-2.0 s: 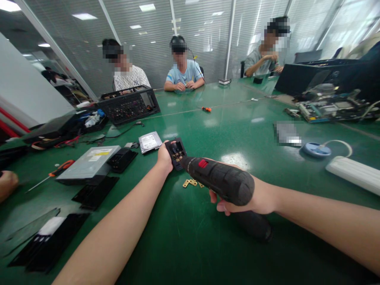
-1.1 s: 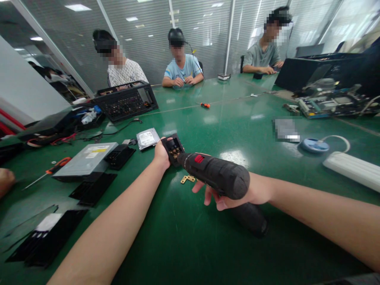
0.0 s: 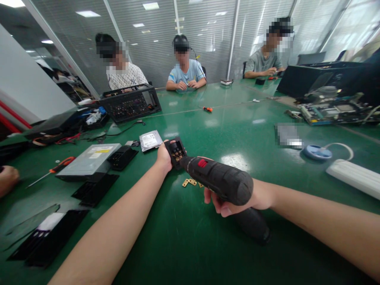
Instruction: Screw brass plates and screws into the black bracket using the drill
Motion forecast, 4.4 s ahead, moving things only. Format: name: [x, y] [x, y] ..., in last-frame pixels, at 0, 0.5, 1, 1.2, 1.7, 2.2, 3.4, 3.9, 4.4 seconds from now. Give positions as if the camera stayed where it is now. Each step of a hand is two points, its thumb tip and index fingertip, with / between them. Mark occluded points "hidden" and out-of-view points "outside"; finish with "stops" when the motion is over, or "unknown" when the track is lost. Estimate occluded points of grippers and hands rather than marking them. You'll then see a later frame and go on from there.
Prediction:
right hand: [227, 231]/[197, 192] [220, 223]/[194, 182] [223, 225]/[200, 192] [225, 232]/[199, 196] [236, 229]/[204, 203] [236, 232]/[206, 205] [237, 229]/[207, 207] stops

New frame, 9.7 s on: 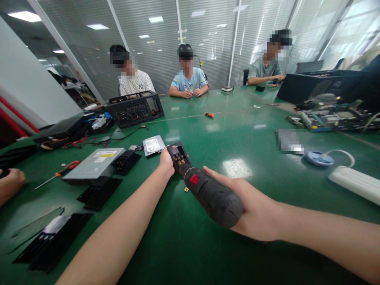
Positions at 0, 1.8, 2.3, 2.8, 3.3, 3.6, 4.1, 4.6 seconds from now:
black cordless drill: [212, 196] [230, 179] [231, 179] [231, 178] [231, 174] [230, 176] [229, 177] [228, 179]
right hand: [214, 221]/[197, 168] [223, 201]/[207, 158] [223, 200]/[206, 159] [222, 200]/[206, 159] [222, 196]/[206, 160] [222, 197]/[205, 159] [223, 198]/[206, 158] [222, 201]/[206, 159]

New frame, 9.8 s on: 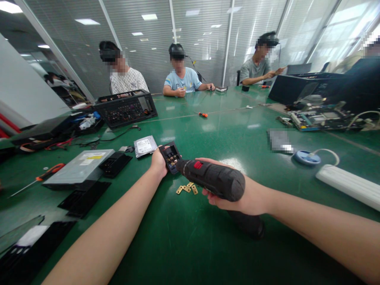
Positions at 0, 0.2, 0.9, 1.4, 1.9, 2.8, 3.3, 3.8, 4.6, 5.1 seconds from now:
right hand: [212, 205]/[196, 161] [212, 204]/[196, 161] [212, 204]/[196, 162] [211, 205]/[195, 162] [212, 204]/[196, 162] [212, 205]/[196, 162] [211, 205]/[195, 162] [212, 204]/[196, 162] [209, 207]/[195, 162] [210, 217]/[193, 160]

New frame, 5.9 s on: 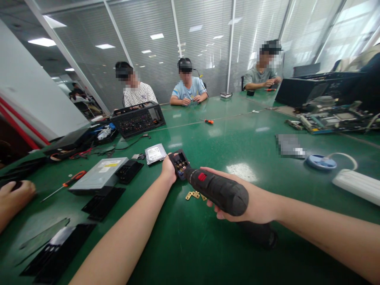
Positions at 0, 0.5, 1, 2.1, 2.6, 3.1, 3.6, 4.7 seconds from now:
black cordless drill: [222, 194] [223, 194] [222, 197] [230, 181] [228, 187] [229, 185] [226, 190] [225, 191]
right hand: [219, 222]/[200, 168] [219, 224]/[199, 170] [218, 225]/[197, 170] [219, 207]/[216, 198] [220, 213]/[203, 171] [222, 217]/[204, 168] [221, 221]/[200, 171] [223, 228]/[210, 203]

